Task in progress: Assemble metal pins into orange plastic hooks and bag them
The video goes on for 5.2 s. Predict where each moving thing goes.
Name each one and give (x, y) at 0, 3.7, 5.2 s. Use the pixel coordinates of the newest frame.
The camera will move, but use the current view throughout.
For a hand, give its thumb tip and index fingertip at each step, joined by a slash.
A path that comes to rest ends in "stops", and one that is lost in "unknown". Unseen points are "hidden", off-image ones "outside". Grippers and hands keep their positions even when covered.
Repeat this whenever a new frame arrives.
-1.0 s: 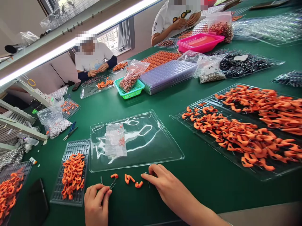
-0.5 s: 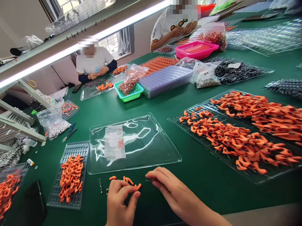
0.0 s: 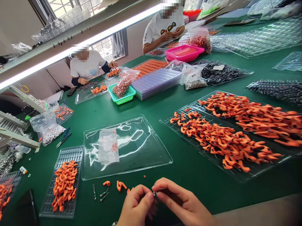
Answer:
thin metal pin: (154, 193) (156, 213) (155, 219)
tiny orange ring: (144, 176) (156, 212) hidden
left hand: (153, 192)/(154, 204) outside/(145, 210) outside/(147, 216)

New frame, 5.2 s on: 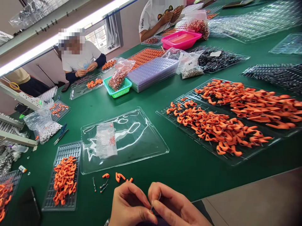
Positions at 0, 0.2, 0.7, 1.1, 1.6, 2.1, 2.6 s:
orange plastic hook: (106, 176) (106, 176) (106, 176) (106, 176) (107, 181) (108, 187) hidden
thin metal pin: (152, 208) (151, 206) (152, 208) (124, 202) (105, 198) (105, 202) hidden
left hand: outside/(144, 205) (157, 216)/(148, 206) (151, 209)/(149, 208) (143, 214)/(144, 214) (106, 202)/(109, 203) (96, 196)/(98, 197) (101, 200)/(104, 204)

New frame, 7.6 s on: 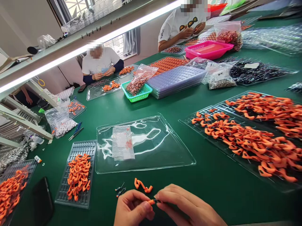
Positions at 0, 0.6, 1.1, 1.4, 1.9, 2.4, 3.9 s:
orange plastic hook: (151, 202) (154, 205) (155, 205) (154, 206) (112, 181) (74, 178) hidden
orange plastic hook: (149, 190) (149, 190) (149, 190) (149, 190) (149, 190) (149, 196) (154, 193)
left hand: (150, 203)/(149, 202) (153, 205)/(151, 206) (155, 206)/(154, 206) (154, 206)/(154, 206) (111, 184)/(112, 183) (74, 178)/(74, 178) (115, 193)/(117, 198)

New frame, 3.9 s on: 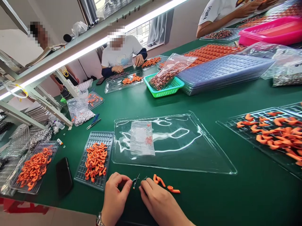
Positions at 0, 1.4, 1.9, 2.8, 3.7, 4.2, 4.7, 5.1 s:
orange plastic hook: (173, 190) (173, 190) (173, 190) (173, 190) (174, 194) (175, 197) (176, 199) (178, 198)
thin metal pin: hidden hidden (153, 191) (192, 206) (200, 195) (193, 193) (191, 196) (192, 196)
left hand: (130, 180)/(132, 185) (133, 180)/(135, 186) (152, 186)/(152, 187) (181, 199)/(177, 201) (178, 199)/(179, 193) (191, 215)/(177, 200) (188, 211)/(178, 200) (180, 197)/(181, 202)
right hand: (142, 186)/(142, 194) (144, 179)/(145, 186) (157, 193)/(155, 195) (194, 208)/(197, 213) (205, 199)/(206, 204) (199, 200)/(200, 203) (196, 202)/(193, 205) (194, 199)/(191, 200)

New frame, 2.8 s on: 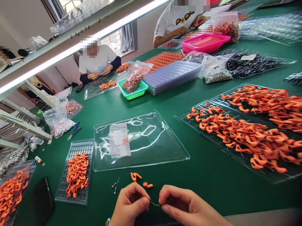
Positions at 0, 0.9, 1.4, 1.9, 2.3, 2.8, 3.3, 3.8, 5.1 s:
orange plastic hook: (148, 185) (147, 194) (147, 198) (148, 199) (149, 197) (152, 202) (153, 204) (153, 205) (73, 180)
thin metal pin: (155, 204) (158, 192) (153, 193) (153, 196) (153, 195) hidden hidden hidden hidden
left hand: (150, 198)/(149, 201) (151, 198)/(151, 192) (159, 212)/(149, 200) (156, 208)/(150, 200) (149, 196)/(153, 200) (153, 202)/(154, 205) (154, 204)/(155, 207) (154, 206)/(156, 208) (76, 179)/(75, 175)
right hand: (159, 205)/(164, 208) (165, 194)/(166, 198) (160, 196)/(161, 199) (159, 199)/(156, 202) (158, 196)/(154, 199) (154, 201)/(153, 201) (156, 200)/(157, 209) (156, 201)/(157, 210) (116, 191)/(121, 198)

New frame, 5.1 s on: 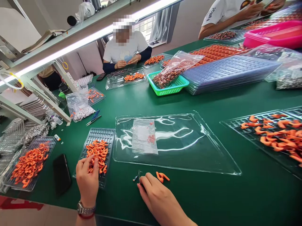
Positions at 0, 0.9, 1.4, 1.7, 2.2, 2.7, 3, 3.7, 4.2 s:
orange plastic hook: (159, 178) (159, 178) (159, 178) (158, 172) (166, 179) (178, 188) (180, 189) stops
orange plastic hook: (164, 176) (164, 176) (164, 176) (164, 176) (166, 172) (171, 165) stops
thin metal pin: hidden (161, 189) (193, 203) (201, 188) (200, 184) (207, 188) (200, 188) (200, 187) (202, 188)
left hand: (96, 160)/(95, 156) (160, 188)/(159, 189) (181, 197)/(175, 196) (159, 173)/(158, 178) (155, 174)/(161, 175) (186, 192)/(178, 190) stops
right hand: (140, 182)/(141, 190) (162, 193)/(159, 194) unknown

